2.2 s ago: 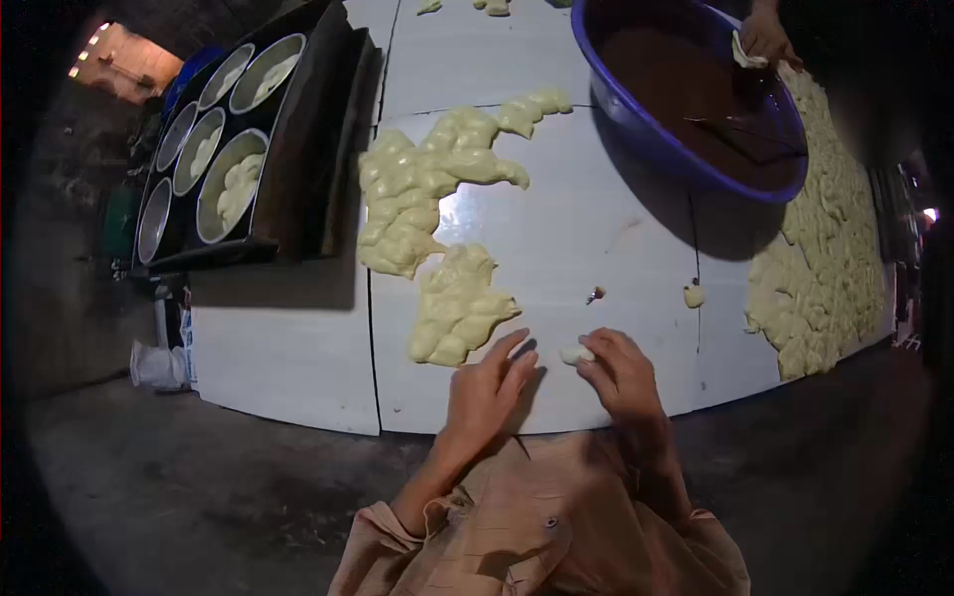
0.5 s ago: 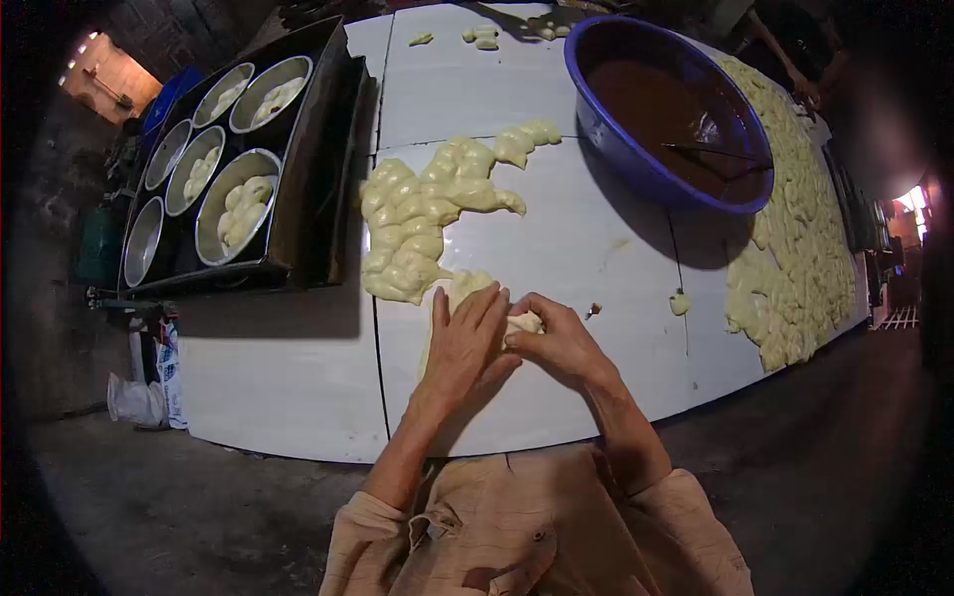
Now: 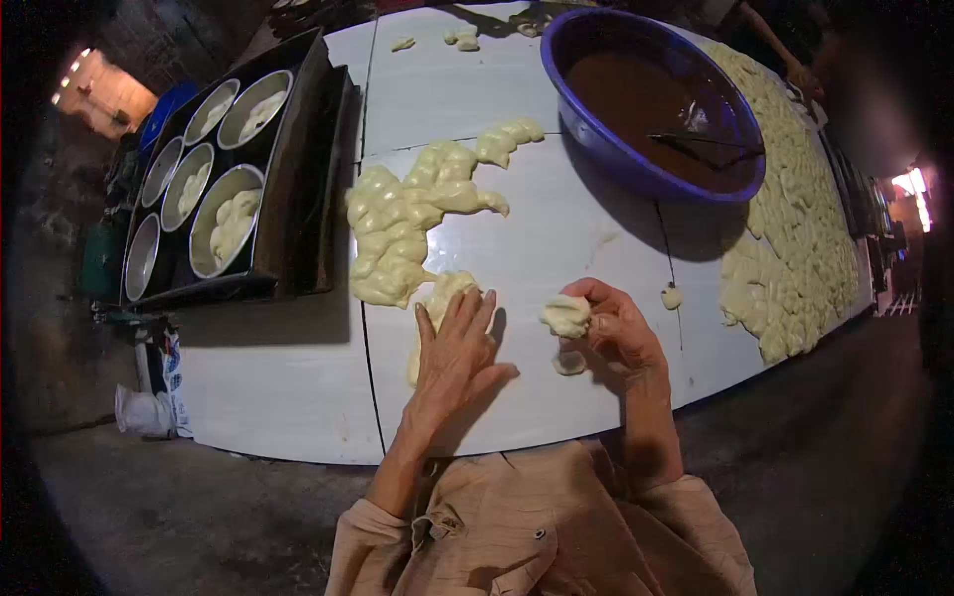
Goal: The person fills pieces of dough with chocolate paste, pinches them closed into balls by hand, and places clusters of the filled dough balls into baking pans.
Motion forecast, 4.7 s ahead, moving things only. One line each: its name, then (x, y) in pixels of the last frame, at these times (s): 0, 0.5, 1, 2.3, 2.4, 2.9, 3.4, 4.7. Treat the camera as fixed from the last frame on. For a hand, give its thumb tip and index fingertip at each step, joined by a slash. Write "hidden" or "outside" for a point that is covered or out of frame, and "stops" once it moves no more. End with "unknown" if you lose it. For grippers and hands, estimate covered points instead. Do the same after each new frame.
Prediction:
dough piece with chocolate filling: (566, 316) (600, 291) (690, 180) (595, 263) (577, 269) (566, 277) (580, 280) (607, 306)
left hand: (512, 364)/(497, 307) (586, 302)/(554, 262) (657, 289)/(607, 216) (562, 265)/(570, 263) (537, 267)/(542, 264) (561, 260)/(554, 253) (570, 281)/(568, 267) (584, 185)/(602, 201)
right hand: (583, 324)/(563, 298) (595, 302)/(596, 284) (703, 165)/(691, 161) (625, 240)/(614, 232) (600, 275)/(590, 242) (565, 278)/(558, 262) (577, 296)/(579, 276) (660, 254)/(629, 259)

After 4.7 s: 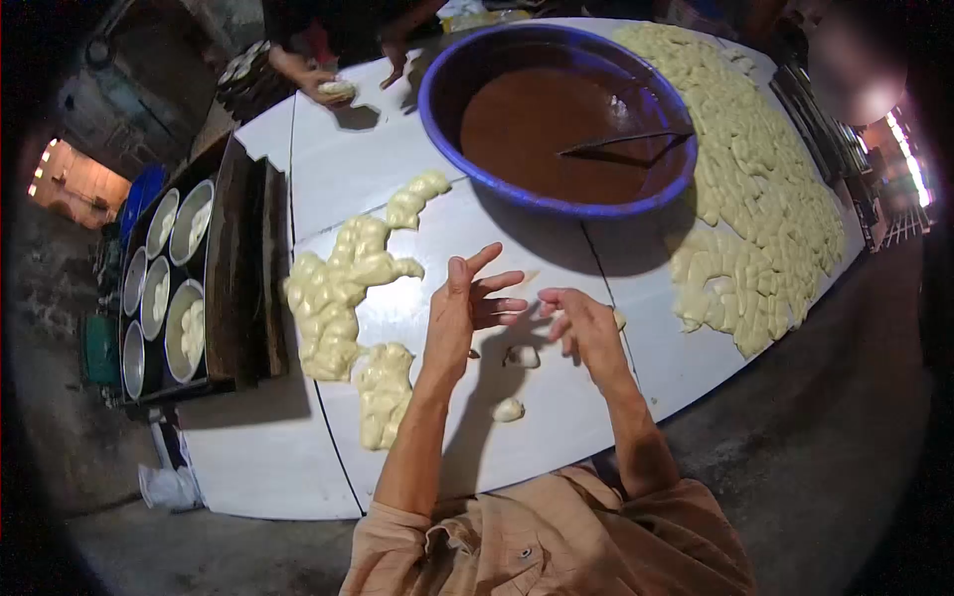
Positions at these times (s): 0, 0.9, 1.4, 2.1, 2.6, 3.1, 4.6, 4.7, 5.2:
dough piece with chocolate filling: (522, 356) (522, 356) (518, 357) (496, 408) hidden hidden (492, 393) stops
dough piece with chocolate filling: hidden hidden hidden hidden hidden hidden (431, 410) (433, 412) (439, 392)
left hand: (446, 255)/(494, 251) (547, 282)/(524, 198) (490, 369)/(485, 358) (502, 430)/(475, 389) (365, 389)/(345, 368) (358, 435)/(342, 414) (418, 420)/(418, 406) (418, 422)/(419, 409) (444, 422)/(424, 378)
right hand: (563, 294)/(540, 301) (583, 301)/(591, 264) (517, 368)/(517, 349) (507, 397)/(495, 385) (404, 369)/(403, 349) (409, 409)/(424, 387) (420, 421)/(425, 411) (424, 425)/(423, 418) (447, 392)/(437, 376)

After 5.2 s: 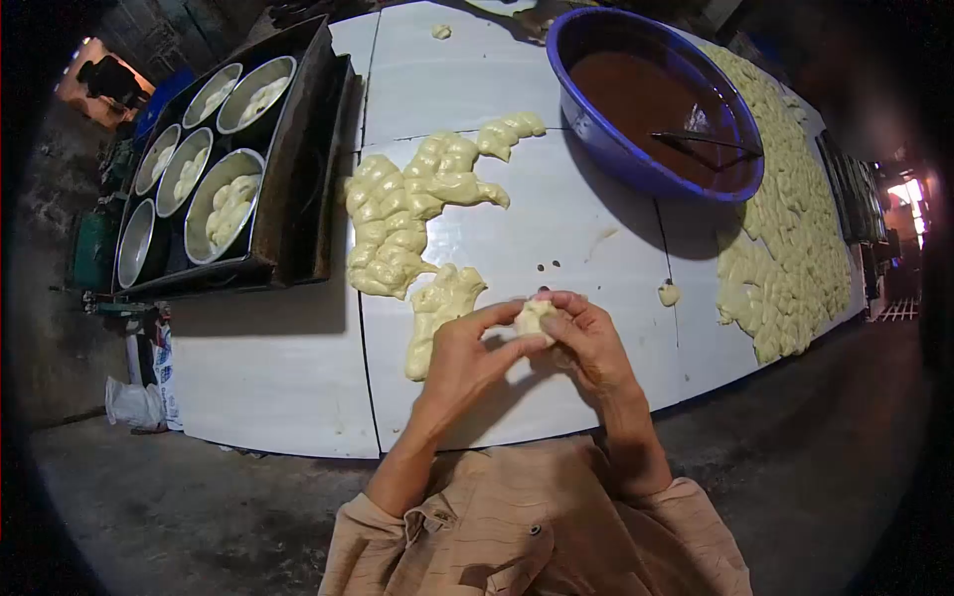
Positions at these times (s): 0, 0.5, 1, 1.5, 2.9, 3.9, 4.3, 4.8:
dough piece with chocolate filling: (535, 317) (557, 311) (576, 276) (599, 254) (580, 237) (572, 265) (549, 282) (546, 337)
left hand: (541, 348)/(516, 302) (573, 331)/(539, 264) (484, 291)/(410, 253) (428, 291)/(379, 252) (552, 241)/(553, 239) (562, 262)/(563, 252) (542, 271)/(542, 262) (530, 341)/(519, 321)
right hand: (547, 317)/(532, 301) (551, 320)/(550, 305) (570, 286)/(579, 281) (618, 227)/(610, 229) (599, 229)/(594, 214) (572, 255)/(581, 247) (560, 287)/(561, 269) (568, 330)/(554, 303)

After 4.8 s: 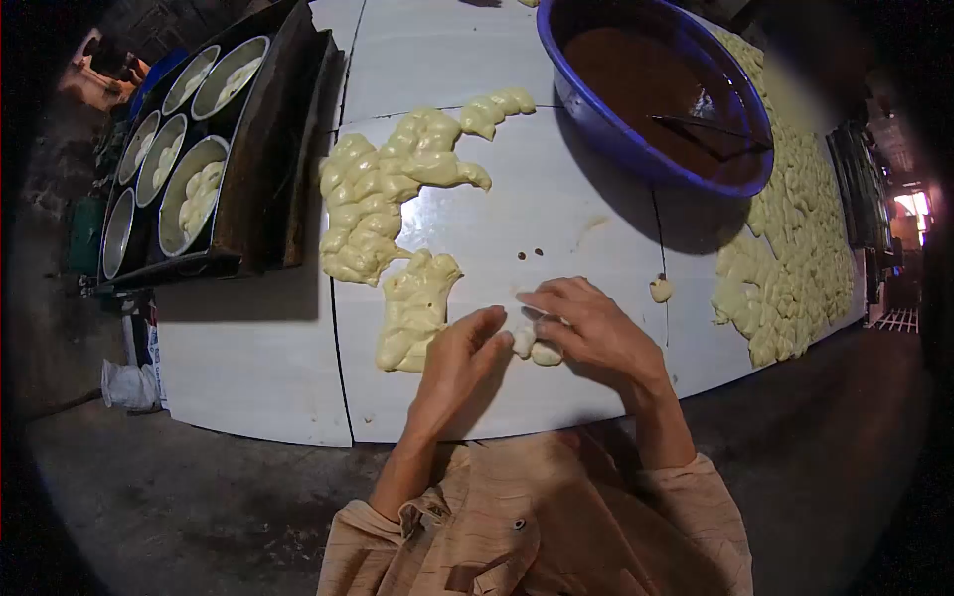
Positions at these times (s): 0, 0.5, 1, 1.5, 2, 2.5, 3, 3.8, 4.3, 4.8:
dough piece with chocolate filling: (522, 334) (533, 356) stops
dough piece with chocolate filling: hidden hidden hidden hidden hidden (456, 357) (430, 379) (437, 364) (457, 404) (475, 342)
left hand: (504, 336)/(496, 313) (534, 367)/(524, 344) (378, 367)/(362, 344) (388, 367)/(382, 348) (395, 369)/(386, 353) (424, 344)/(439, 332) (406, 338)/(418, 330) (417, 367)/(419, 327) (401, 370)/(408, 359) (466, 352)/(471, 336)
right hand: (544, 329)/(531, 298) (556, 369)/(551, 345) (460, 356)/(476, 350) (437, 349)/(445, 337) (430, 344)/(447, 336) (458, 359)/(461, 346) (427, 383)/(435, 374) (434, 358)/(436, 347) (437, 421)/(439, 410) (470, 347)/(480, 310)

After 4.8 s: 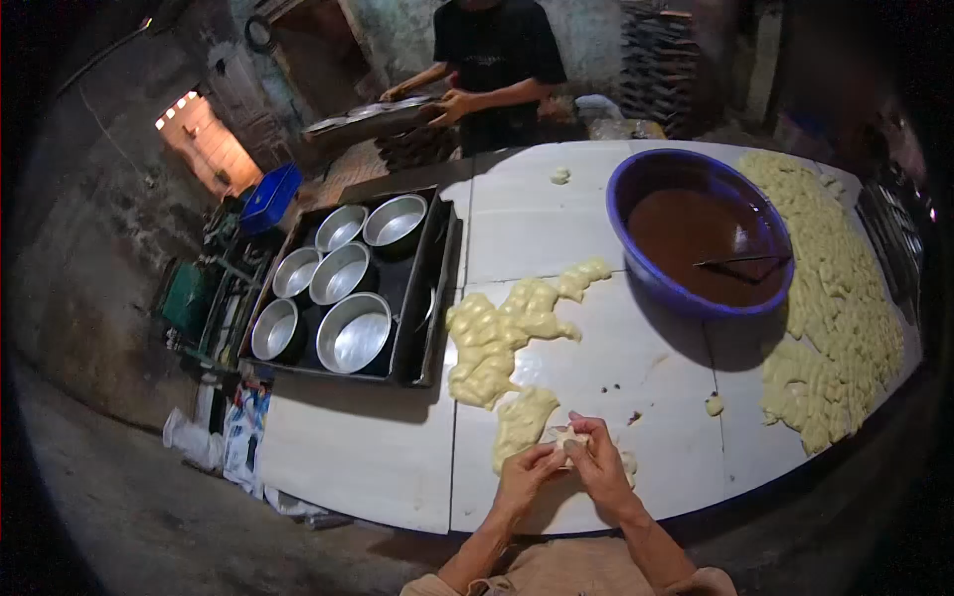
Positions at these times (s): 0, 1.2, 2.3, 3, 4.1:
dough piece with chocolate filling: (568, 444) (707, 275) (648, 379) (636, 389) (612, 447)
left hand: (561, 452)/(564, 444) (629, 383)/(618, 362) (635, 382)/(635, 377) (639, 386)/(638, 380) (607, 454)/(602, 439)
right hand: (566, 443)/(573, 421) (705, 265)/(704, 270) (641, 402)/(654, 363) (639, 406)/(638, 388) (621, 444)/(618, 436)

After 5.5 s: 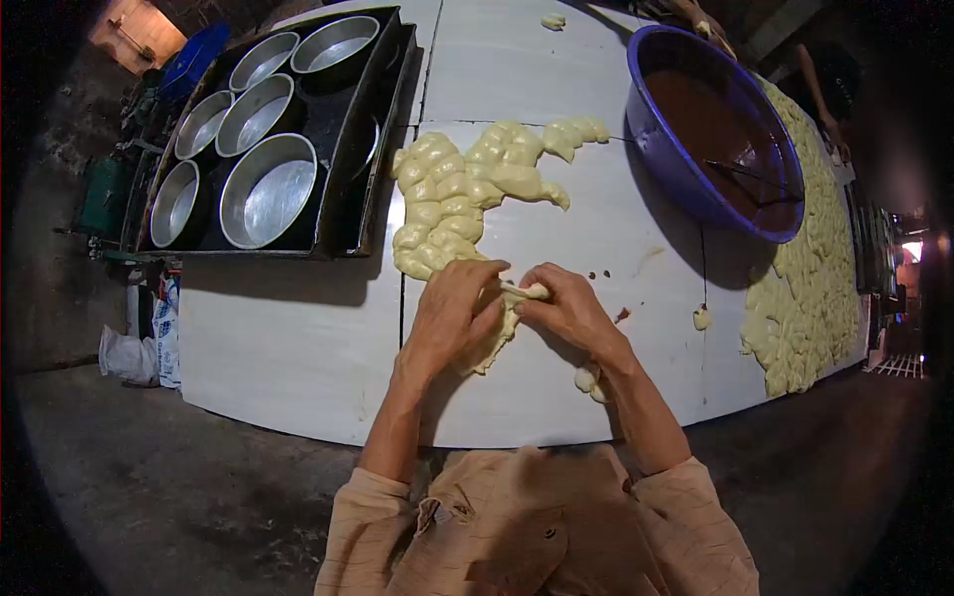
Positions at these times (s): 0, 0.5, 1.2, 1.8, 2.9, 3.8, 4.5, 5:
dough piece with chocolate filling: (529, 292) (541, 294) (599, 290) (703, 301) (735, 209) (657, 292) (654, 327) (628, 353)
left hand: (500, 305)/(503, 274) (515, 314)/(524, 284) (601, 308)/(586, 280) (727, 325)/(695, 235) (712, 233)/(708, 227) (660, 265)/(648, 263) (660, 322)/(654, 312) (609, 348)/(604, 331)
right hand: (522, 307)/(523, 288) (524, 306)/(524, 298) (608, 292)/(593, 273) (709, 295)/(703, 281) (742, 172)/(735, 177) (654, 325)/(662, 283) (659, 318)/(668, 313) (647, 359)/(644, 346)

